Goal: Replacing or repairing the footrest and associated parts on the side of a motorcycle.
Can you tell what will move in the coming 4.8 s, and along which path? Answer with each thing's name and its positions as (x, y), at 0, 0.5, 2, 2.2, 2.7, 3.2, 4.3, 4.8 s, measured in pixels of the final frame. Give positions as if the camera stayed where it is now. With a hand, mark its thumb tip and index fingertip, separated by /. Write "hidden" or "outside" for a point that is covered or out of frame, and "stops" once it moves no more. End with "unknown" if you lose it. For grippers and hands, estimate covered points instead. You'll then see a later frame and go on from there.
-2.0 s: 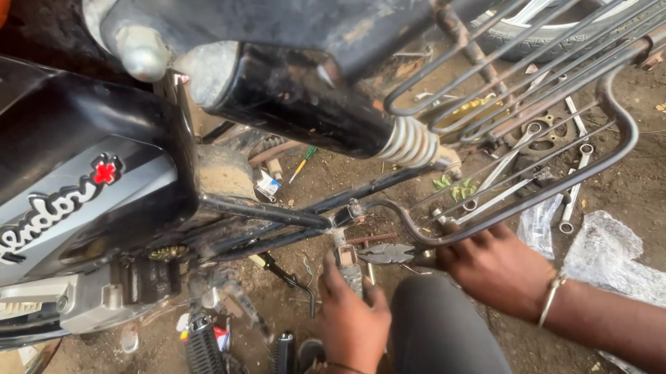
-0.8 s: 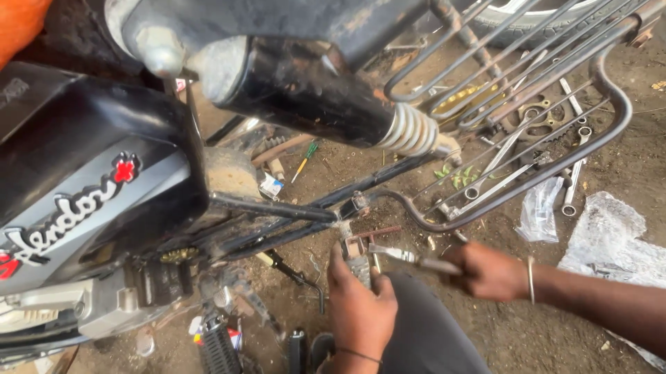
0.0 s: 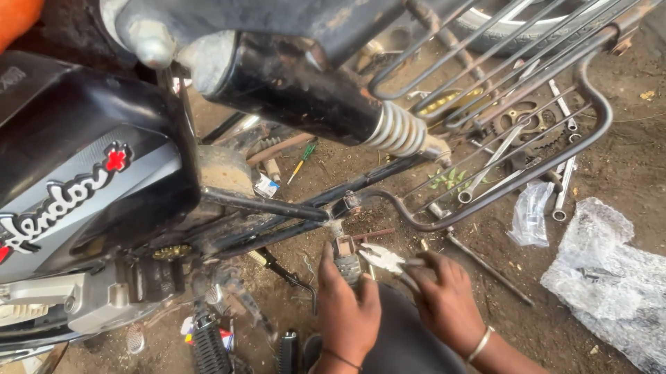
metal combination pliers: (402, 267) (398, 248) (410, 273) (403, 263) (385, 264) (384, 252) (390, 245) (388, 237)
left hand: (363, 275)/(322, 246) (361, 276)/(321, 245) (346, 266)/(316, 242) (346, 264)/(317, 241) (342, 268)/(310, 244) (345, 265)/(310, 240) (368, 260)/(314, 245) (360, 253)/(320, 252)
right hand: (413, 287)/(405, 267) (410, 262)/(410, 249) (406, 319)/(402, 313) (419, 308)/(406, 276) (408, 311)/(384, 293) (391, 284)/(384, 263) (416, 264)/(407, 243) (423, 230)/(407, 214)

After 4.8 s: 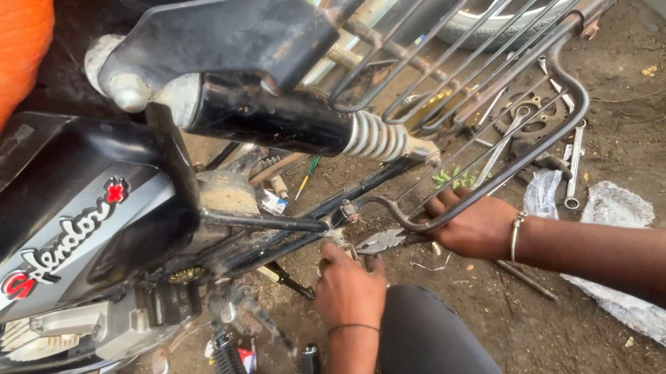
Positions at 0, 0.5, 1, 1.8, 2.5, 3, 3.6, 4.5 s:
metal combination pliers: (402, 239) (401, 249) (396, 257) (375, 233) (366, 280) (360, 285) (366, 282) (360, 282)
left hand: (373, 256)/(334, 256) (362, 256)/(321, 236) (334, 250)/(348, 247) (316, 218)/(342, 242) (309, 232)/(324, 240) (302, 239)/(325, 244) (306, 240)/(320, 249) (307, 246)/(334, 251)
right hand: (436, 231)/(419, 216) (452, 268)/(427, 248) (434, 281)/(429, 263) (428, 266)/(422, 239) (383, 321)/(371, 314) (368, 312)/(366, 315) (377, 313)/(382, 296) (361, 327)/(352, 304)

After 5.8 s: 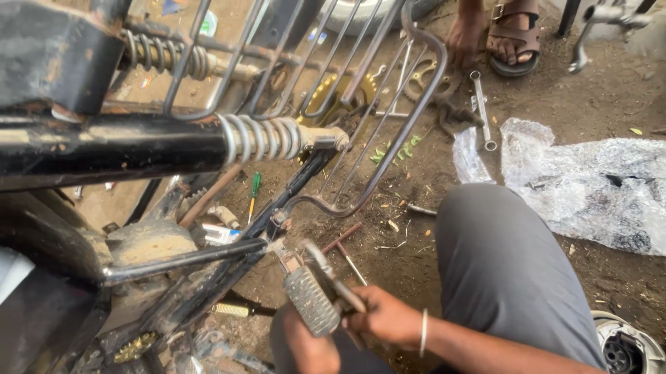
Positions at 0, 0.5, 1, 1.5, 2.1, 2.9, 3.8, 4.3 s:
metal combination pliers: (336, 283) (339, 283) (323, 276) (330, 248) (320, 259) (330, 254) (327, 247) (354, 255)
left hand: (323, 300)/(323, 288) (331, 315)/(329, 297) (295, 310)/(303, 292) (374, 300)/(347, 260) (356, 307)/(327, 277) (361, 290)/(337, 270) (349, 255)/(357, 252) (338, 292)/(352, 275)
right hand: (346, 325)/(335, 313) (346, 335)/(330, 316) (324, 320)/(310, 299) (336, 287)/(345, 285) (324, 298)/(328, 294) (320, 289)/(337, 261) (326, 277)/(337, 272) (343, 278)/(357, 261)

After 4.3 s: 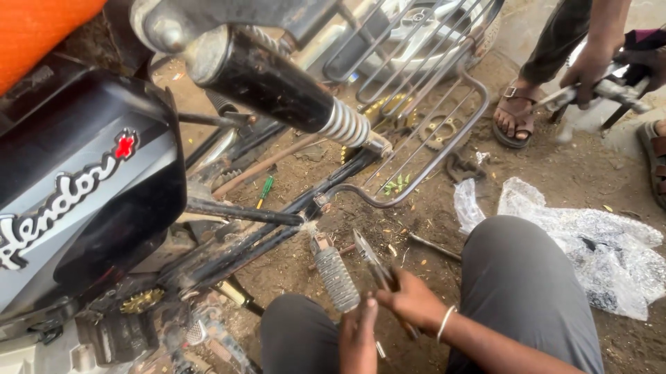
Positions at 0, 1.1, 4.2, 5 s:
metal combination pliers: (381, 272) (357, 276) (344, 262) (356, 275)
left hand: (371, 303)/(375, 293) (349, 311)/(339, 292) unknown
right hand: (373, 292)/(381, 279) (351, 314)/(342, 300) (348, 277)/(344, 266) (353, 290)/(352, 287)

